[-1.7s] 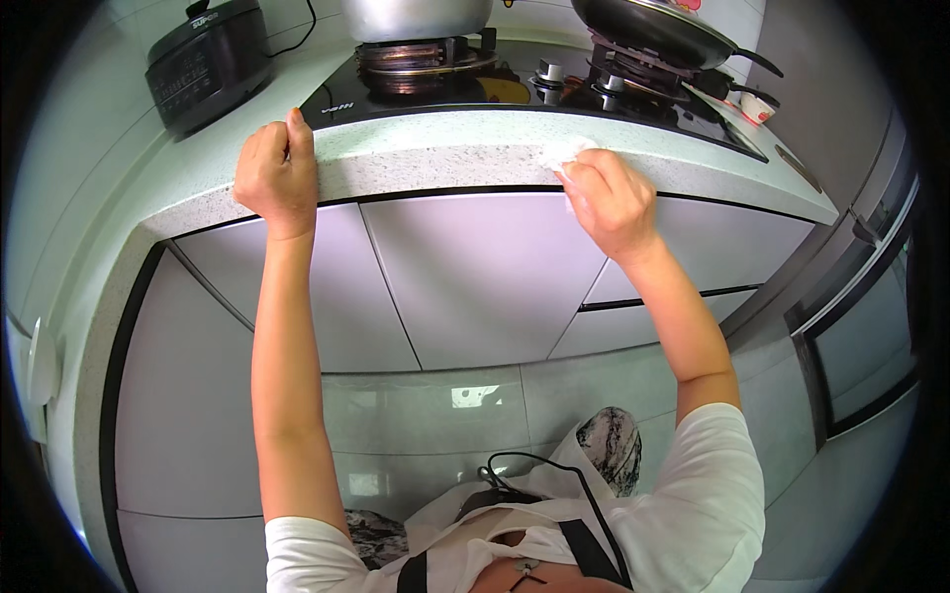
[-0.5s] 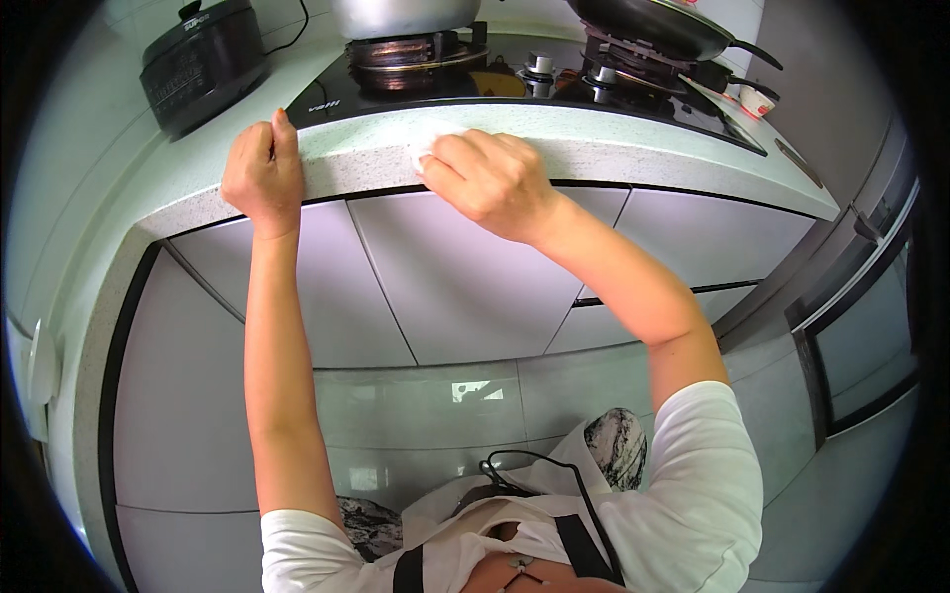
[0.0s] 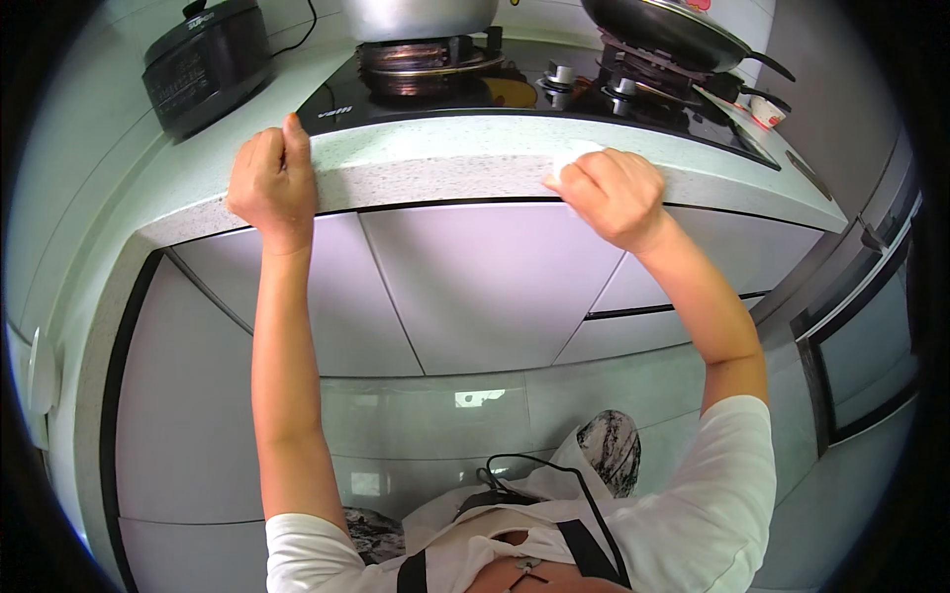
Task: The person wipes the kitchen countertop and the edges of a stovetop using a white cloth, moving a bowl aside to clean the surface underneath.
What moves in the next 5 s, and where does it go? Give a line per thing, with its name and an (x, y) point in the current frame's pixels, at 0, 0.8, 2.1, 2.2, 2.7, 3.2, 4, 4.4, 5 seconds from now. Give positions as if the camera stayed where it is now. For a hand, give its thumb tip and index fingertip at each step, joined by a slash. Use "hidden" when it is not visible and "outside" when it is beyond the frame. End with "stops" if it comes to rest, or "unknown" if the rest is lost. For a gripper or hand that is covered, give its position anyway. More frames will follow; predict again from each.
white cloth: (566, 162) (510, 173) (585, 199) (623, 198) (681, 126) (603, 161) (692, 144) (656, 187) (515, 186)
left hand: (294, 115)/(284, 159) (258, 129)/(263, 166) (269, 127)/(265, 171) (276, 125)/(270, 168) (290, 118)/(283, 161) (289, 119)/(283, 163) stops
right hand: (554, 178)/(573, 183) (511, 194)/(523, 197) (592, 163)/(595, 168) (622, 164)/(631, 174) (668, 106)/(695, 85) (617, 176)/(628, 162) (684, 140)/(699, 127) (648, 185)/(648, 167) (512, 193)/(497, 176)

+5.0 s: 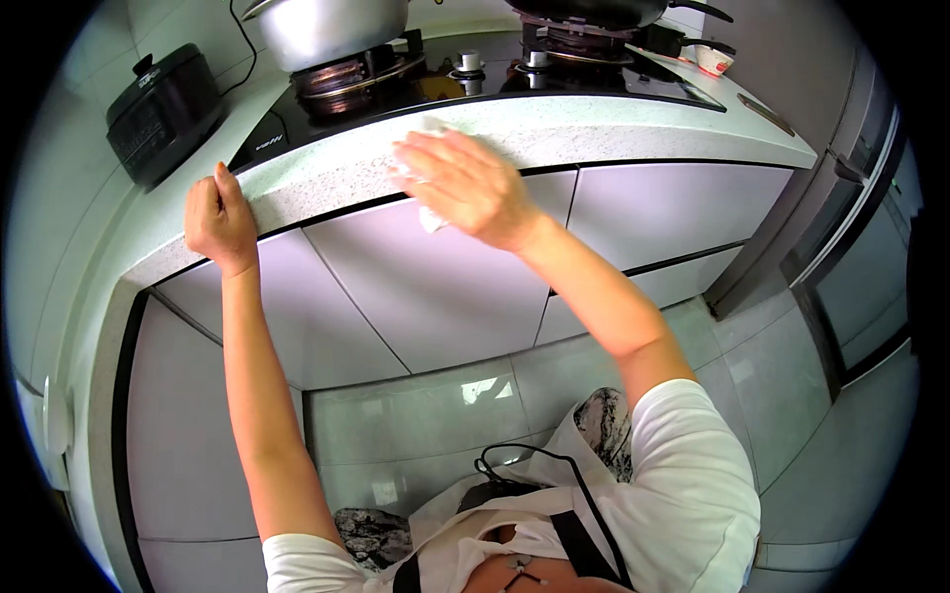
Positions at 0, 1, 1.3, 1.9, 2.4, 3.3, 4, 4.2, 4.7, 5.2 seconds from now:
white cloth: (426, 178) (651, 108) (607, 125) (633, 147) (624, 145) (700, 130) (363, 165) (417, 172) (310, 193) (402, 161)
left hand: (222, 163)/(225, 195) (220, 165)/(223, 196) (219, 166)/(222, 199) (220, 163)/(221, 202) (214, 168)/(216, 206) (219, 163)/(221, 198) (232, 149)/(230, 184) (190, 171)/(202, 207) (177, 199)/(180, 230) (178, 201)/(182, 234)
right hand: (426, 185)/(406, 172) (615, 104)/(654, 90) (584, 149)/(607, 111) (624, 140)/(644, 133) (619, 137)/(632, 135) (705, 125)/(716, 120) (359, 179)/(351, 155) (440, 190)/(410, 179) (318, 190)/(314, 190) (410, 167)/(394, 166)

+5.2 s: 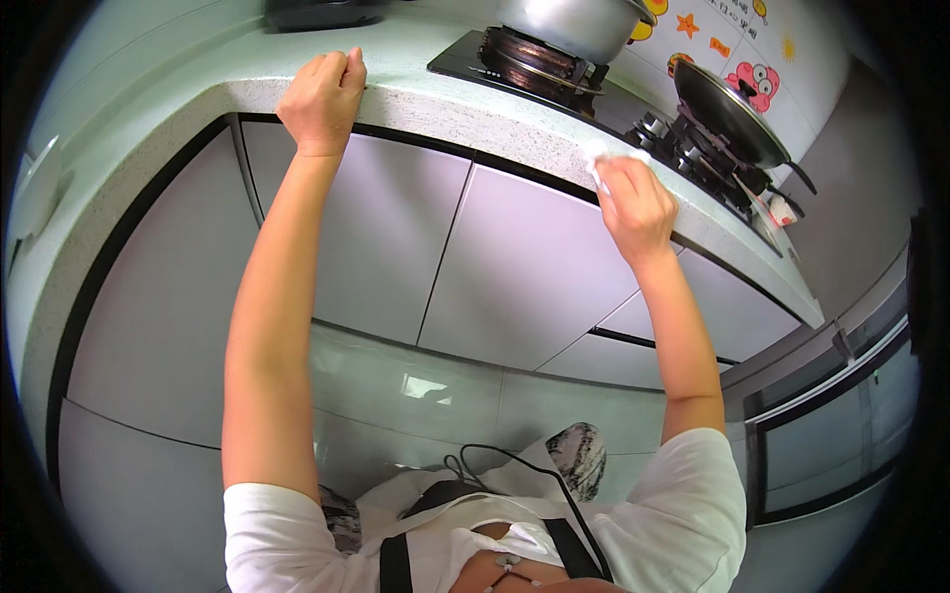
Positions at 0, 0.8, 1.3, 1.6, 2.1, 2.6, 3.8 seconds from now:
white cloth: (604, 168) (553, 156) (527, 139) (566, 164) (555, 157) (463, 126) (529, 147)
right hand: (603, 175)/(600, 168) (554, 164)/(559, 161) (526, 187)/(517, 159) (569, 190)/(563, 177) (569, 188)/(561, 176) (480, 146)/(484, 149) (535, 168)/(538, 168)

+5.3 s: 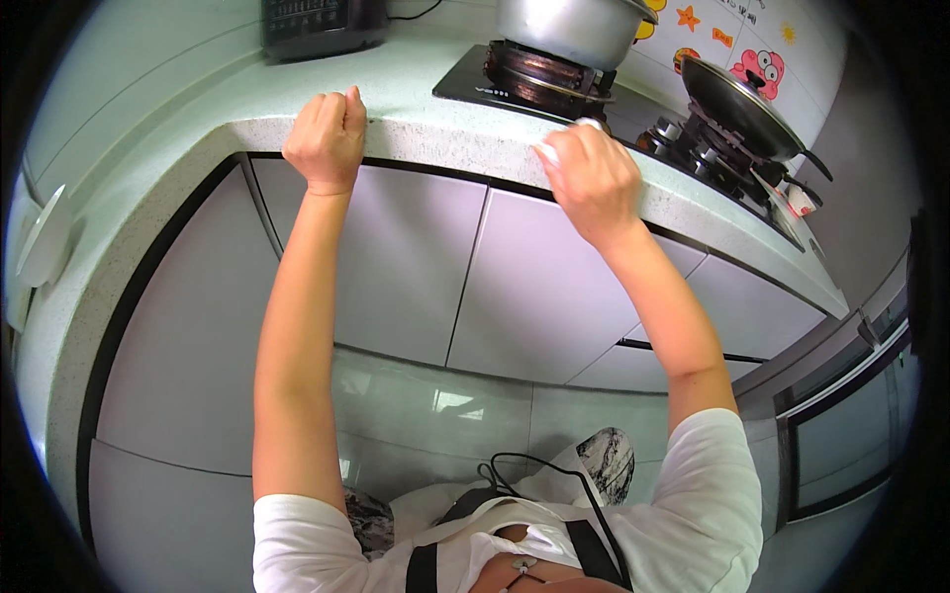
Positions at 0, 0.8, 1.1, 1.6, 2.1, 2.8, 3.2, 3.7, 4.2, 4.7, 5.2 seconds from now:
white cloth: (551, 150) (477, 130) (357, 118) (495, 137) (497, 132) (299, 158) (315, 150) (435, 136) (435, 125) (363, 128) (424, 149)
left hand: (353, 86)/(339, 117) (135, 206)/(132, 250) (126, 180)/(121, 226) (143, 184)/(136, 228) stops
right hand: (544, 150)/(559, 150) (492, 156)/(482, 125) (374, 124)/(366, 111) (509, 156)/(491, 144) (486, 173)/(484, 154) (307, 158)/(311, 156) (339, 146)/(324, 148) (448, 144)/(442, 139) (447, 132)/(442, 132) (377, 133)/(374, 135) (437, 159)/(413, 148)

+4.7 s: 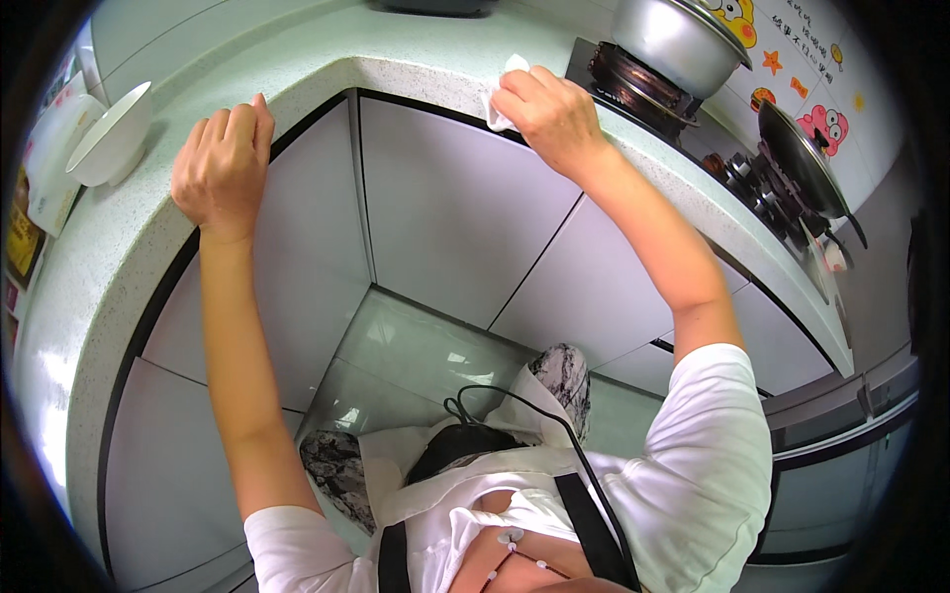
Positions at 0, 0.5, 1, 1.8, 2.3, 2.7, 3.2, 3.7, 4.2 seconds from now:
white cloth: (502, 98) (565, 136) (533, 110) (517, 108) (400, 76) (500, 99) (493, 93) (386, 50) (573, 148)
right hand: (513, 106)/(512, 107) (572, 148)/(558, 133) (547, 140)/(546, 126) (539, 131)/(539, 132) (420, 94)/(415, 90) (519, 119)/(519, 118) (506, 115)/(503, 111) (396, 89)/(394, 92) (585, 168)/(587, 169)

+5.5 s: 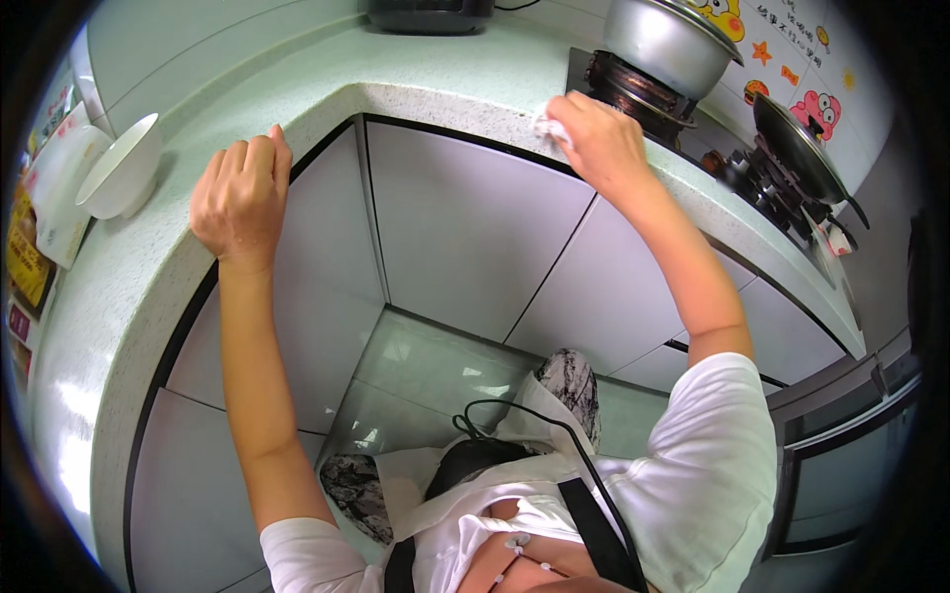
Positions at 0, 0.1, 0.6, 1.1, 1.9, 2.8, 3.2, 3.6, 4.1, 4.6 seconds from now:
white cloth: (552, 129) (532, 123) (577, 138) (488, 112) (452, 90) (773, 263) (720, 218) (721, 223) (623, 174) (724, 231)
left hand: (275, 128)/(261, 173) (275, 127)/(261, 174) (268, 133)/(255, 178) (274, 129)/(260, 175) (264, 131)/(253, 172) (244, 126)/(230, 172) (433, 45)/(410, 72) (498, 50)/(475, 72) (493, 46)/(469, 62) (486, 50)/(465, 67)
right hand: (561, 132)/(560, 116) (541, 124)/(537, 110) (576, 143)/(585, 126) (502, 112)/(501, 103) (455, 132)/(457, 135) (769, 259)/(777, 257) (714, 216)/(728, 214) (713, 224)/(728, 219) (620, 176)/(631, 172) (716, 227)/(725, 225)

